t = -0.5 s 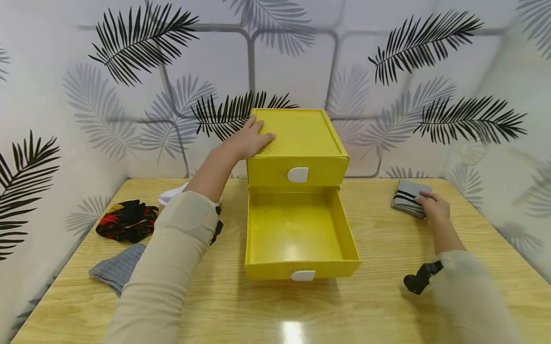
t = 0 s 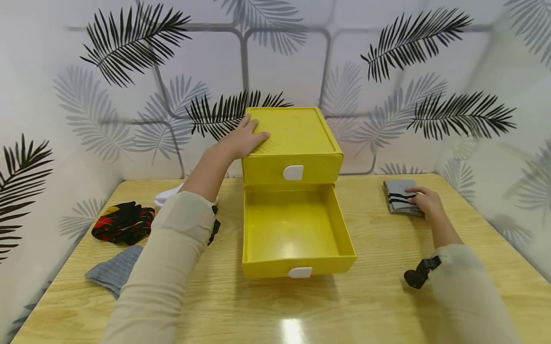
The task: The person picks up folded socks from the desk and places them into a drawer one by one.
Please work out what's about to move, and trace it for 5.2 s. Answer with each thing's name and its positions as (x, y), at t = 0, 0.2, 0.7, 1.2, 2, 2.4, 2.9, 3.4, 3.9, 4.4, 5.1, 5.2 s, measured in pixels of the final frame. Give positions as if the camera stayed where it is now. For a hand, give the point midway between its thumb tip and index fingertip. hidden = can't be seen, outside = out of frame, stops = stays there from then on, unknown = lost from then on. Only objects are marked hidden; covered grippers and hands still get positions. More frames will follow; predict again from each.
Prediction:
gray socks with black stripes: (402, 197) (401, 198) (399, 200) (401, 200) (394, 196) (383, 199) (361, 211) (322, 216) (312, 220) (308, 228) (307, 232) (307, 232)

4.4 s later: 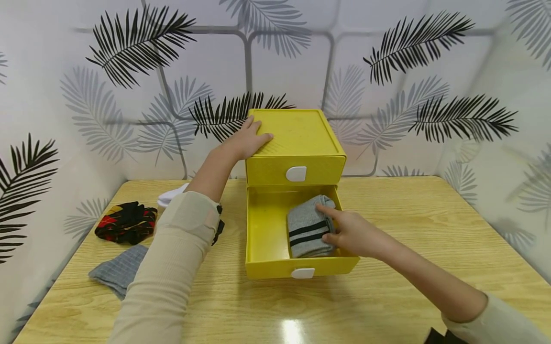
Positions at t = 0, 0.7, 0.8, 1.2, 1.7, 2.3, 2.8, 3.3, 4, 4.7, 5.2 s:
white socks with black stripes: (170, 196) (170, 196) (170, 196) (170, 196) (170, 196) (170, 196) (203, 201) (210, 214) (216, 217) (218, 215) (215, 209)
right hand: (317, 217) (338, 169) (339, 150) (323, 126) (318, 130) stops

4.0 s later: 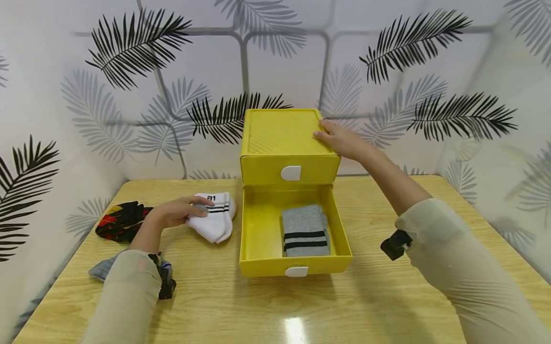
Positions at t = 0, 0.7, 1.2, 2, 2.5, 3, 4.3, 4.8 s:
white socks with black stripes: (213, 216) (215, 214) (211, 208) (214, 205) (257, 220) (282, 224) (276, 225) (276, 225)
left hand: (218, 207) (217, 204) (210, 199) (210, 197) (247, 208) (271, 210) (250, 200) (262, 204)

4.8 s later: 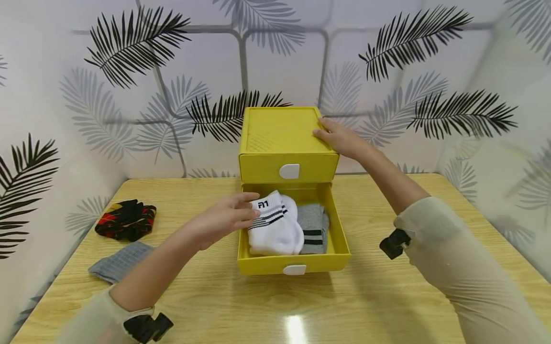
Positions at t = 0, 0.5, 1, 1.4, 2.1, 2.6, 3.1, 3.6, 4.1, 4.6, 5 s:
yellow drawer with white handle: (292, 233) (292, 233) (292, 232) (290, 225) (291, 212) (288, 205) (288, 201) (286, 197) stops
left hand: (261, 202) (297, 258) (305, 261) (302, 250) (301, 225) (298, 211) (298, 204) (296, 198) (299, 204) (291, 215) (290, 219)

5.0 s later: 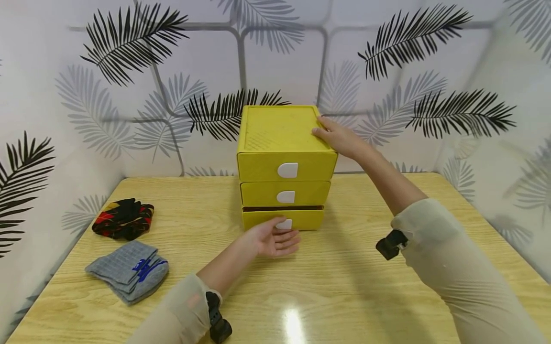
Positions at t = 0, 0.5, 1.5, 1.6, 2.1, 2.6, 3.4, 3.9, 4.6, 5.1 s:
yellow drawer with white handle: (283, 219) (284, 228) (288, 241) (288, 243) stops
gray socks with blue pattern: (129, 270) (129, 270) (129, 270) (129, 270) (129, 270) (129, 270) (129, 270) (135, 271) (149, 261) (169, 242)
left hand: (289, 219) (290, 234) (297, 263) (297, 264) (296, 272) (288, 287) (164, 238) (140, 250) (159, 240) (182, 224)

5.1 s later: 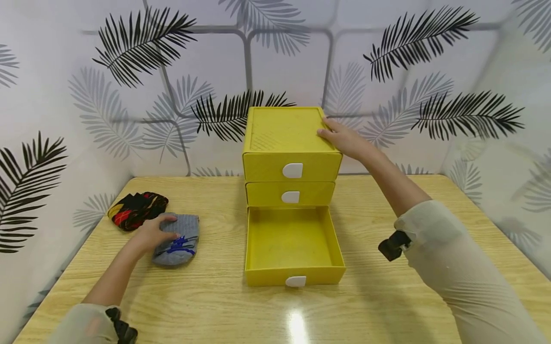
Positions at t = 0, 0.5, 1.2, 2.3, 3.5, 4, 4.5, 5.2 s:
gray socks with blue pattern: (176, 240) (192, 231) (196, 232) (208, 227) (283, 240) (300, 237) (300, 238) (308, 239)
left hand: (188, 223) (198, 217) (206, 219) (207, 209) (275, 219) (290, 218) (290, 223) (293, 219)

